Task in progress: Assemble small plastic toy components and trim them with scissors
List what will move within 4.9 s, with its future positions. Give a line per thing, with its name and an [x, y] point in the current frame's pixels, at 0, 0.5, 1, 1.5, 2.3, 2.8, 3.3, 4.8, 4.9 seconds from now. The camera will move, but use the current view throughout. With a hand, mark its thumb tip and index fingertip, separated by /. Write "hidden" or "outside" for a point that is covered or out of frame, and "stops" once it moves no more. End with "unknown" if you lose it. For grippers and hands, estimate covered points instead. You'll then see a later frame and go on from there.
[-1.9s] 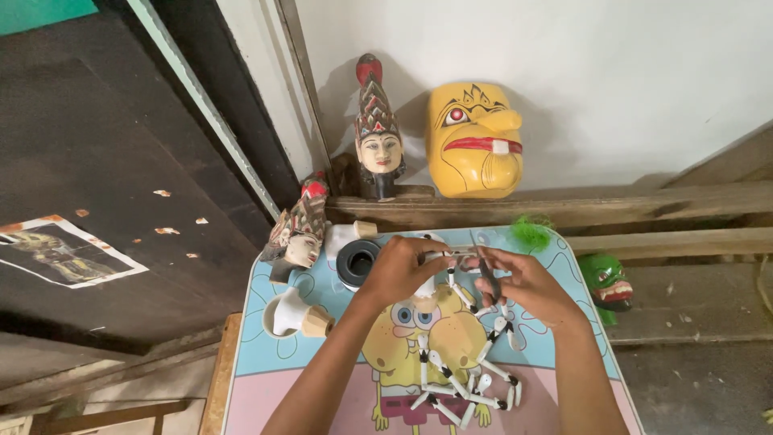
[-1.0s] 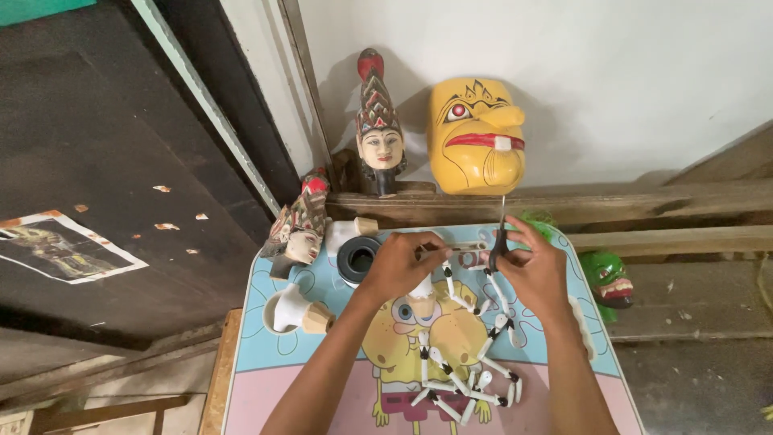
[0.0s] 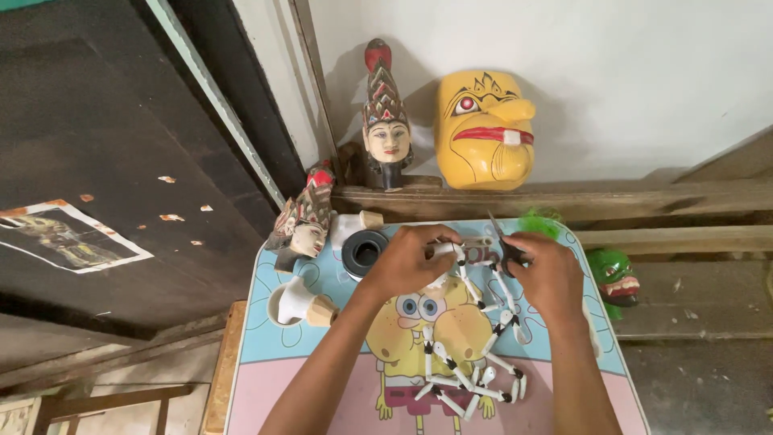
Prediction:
black-handled scissors: [506, 245] [504, 255] [503, 254] [512, 233] [498, 236] [526, 227] [529, 226] [523, 226] [522, 227]
white puppet torso with jointed arms: [437, 273] [434, 285] [425, 286] [439, 273] [449, 254] [467, 237] stops
left hand: [451, 260]/[457, 245] [450, 255]/[463, 248] [452, 264]/[464, 254] [453, 265]/[465, 223] [459, 278]/[457, 216] [454, 247]/[450, 238] [461, 242]/[453, 243] [451, 226]/[439, 210] [452, 227]/[440, 209]
right hand: [510, 264]/[504, 239] [510, 272]/[502, 248] [507, 269]/[498, 244] [495, 252]/[505, 229] [473, 259]/[489, 231] [497, 239]/[520, 218] [500, 239]/[524, 217] [499, 240]/[517, 218] [498, 242]/[514, 218]

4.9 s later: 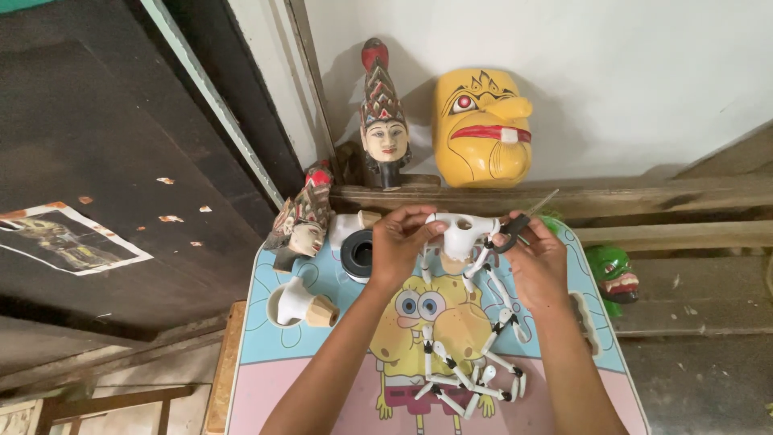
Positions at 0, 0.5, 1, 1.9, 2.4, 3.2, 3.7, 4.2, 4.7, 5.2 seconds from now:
black-handled scissors: [519, 225] [510, 227] [488, 235] [495, 236] [517, 246] [505, 254] [501, 252] [484, 244] [471, 252] [493, 237]
white puppet torso with jointed arms: [460, 234] [439, 238] [434, 241] [430, 233] stops
left hand: [449, 225]/[437, 208] [427, 222]/[419, 210] [423, 223]/[415, 215] [467, 270]/[466, 258] [451, 280]/[453, 269] [376, 273]/[382, 257] [397, 308]/[395, 315] [426, 280]/[426, 280] [445, 264]/[442, 264] [438, 264]/[435, 263]
right hand: [496, 240]/[512, 216] [488, 239]/[505, 217] [468, 255]/[482, 227] [484, 254]/[505, 219] [517, 268]/[514, 240] [511, 271]/[500, 248] [510, 269]/[501, 246] [466, 265]/[472, 239] [450, 270]/[458, 241] [469, 252]/[481, 229]

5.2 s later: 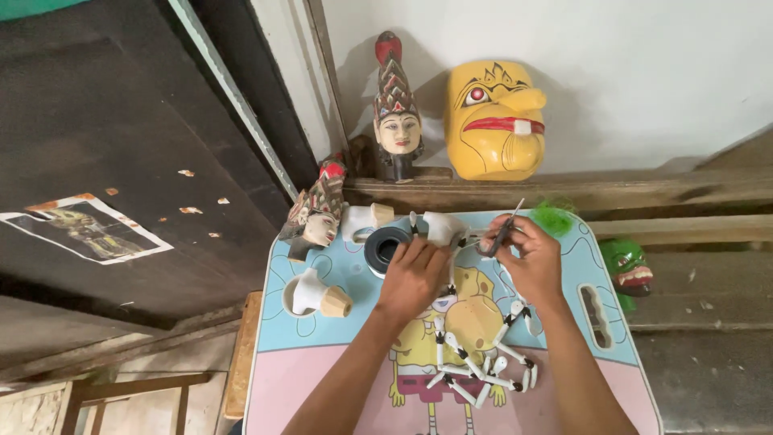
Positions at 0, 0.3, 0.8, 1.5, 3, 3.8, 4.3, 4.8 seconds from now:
black-handled scissors: [504, 231] [512, 220] [531, 216] [541, 218] [542, 217] [539, 221] [543, 224] [549, 222]
left hand: [448, 257]/[446, 256] [442, 248]/[433, 248] [438, 255]/[423, 246] [433, 263]/[422, 246] [417, 236]/[419, 231] [424, 236]/[419, 237] stops
right hand: [480, 245]/[491, 223] [490, 232]/[505, 210] [509, 224]/[528, 206] [523, 219]/[545, 206] [526, 215]/[543, 206] [527, 216]/[541, 211] [538, 223]/[547, 213] [543, 223]/[556, 211]

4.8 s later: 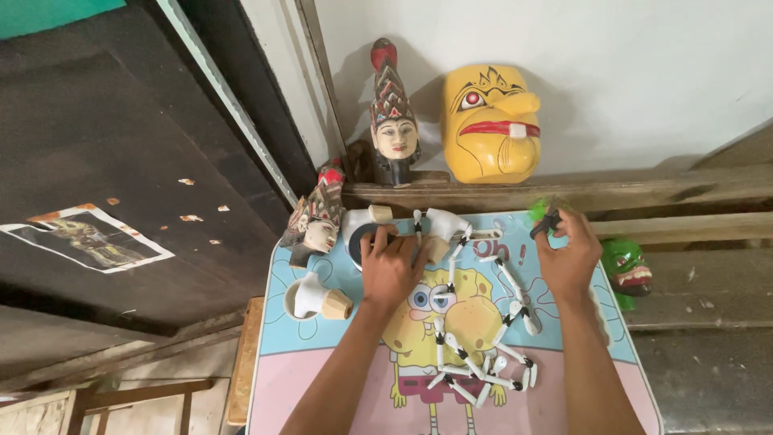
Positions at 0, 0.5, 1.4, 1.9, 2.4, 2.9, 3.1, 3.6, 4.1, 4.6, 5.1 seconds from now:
black-handled scissors: [547, 221] [557, 219] [556, 220] [576, 219] [493, 264] [460, 279] [457, 274] stops
left hand: [426, 242]/[416, 243] [426, 245]/[424, 243] [427, 241]/[423, 239] [424, 244]/[424, 242] [427, 245]/[425, 243] [428, 245]/[428, 243] [432, 247]/[429, 246] stops
right hand: [541, 223]/[553, 211] [549, 221]/[565, 209] [546, 223]/[561, 213] [565, 215]/[589, 204] [494, 274]/[473, 229] [459, 290]/[445, 238] [457, 288]/[444, 237] [453, 289]/[436, 256] [450, 286]/[436, 278] [450, 286]/[437, 283] [449, 293]/[438, 287]

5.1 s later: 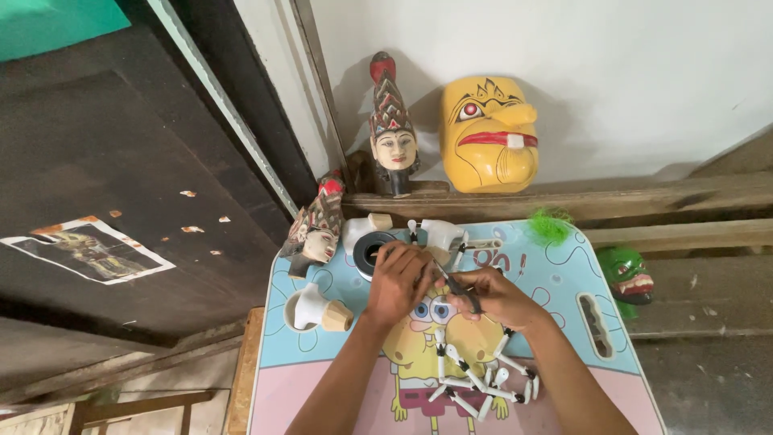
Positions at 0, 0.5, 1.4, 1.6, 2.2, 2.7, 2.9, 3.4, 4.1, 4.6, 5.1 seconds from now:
right hand: [449, 304]/[439, 298] [453, 295]/[442, 298] [453, 289]/[443, 293] [453, 287]/[443, 294] [446, 296]/[442, 296] [456, 288]/[453, 296] [453, 284]/[452, 294] [458, 287]/[455, 296] [452, 294]/[436, 289] [456, 286]/[443, 288] [453, 287]/[447, 291]

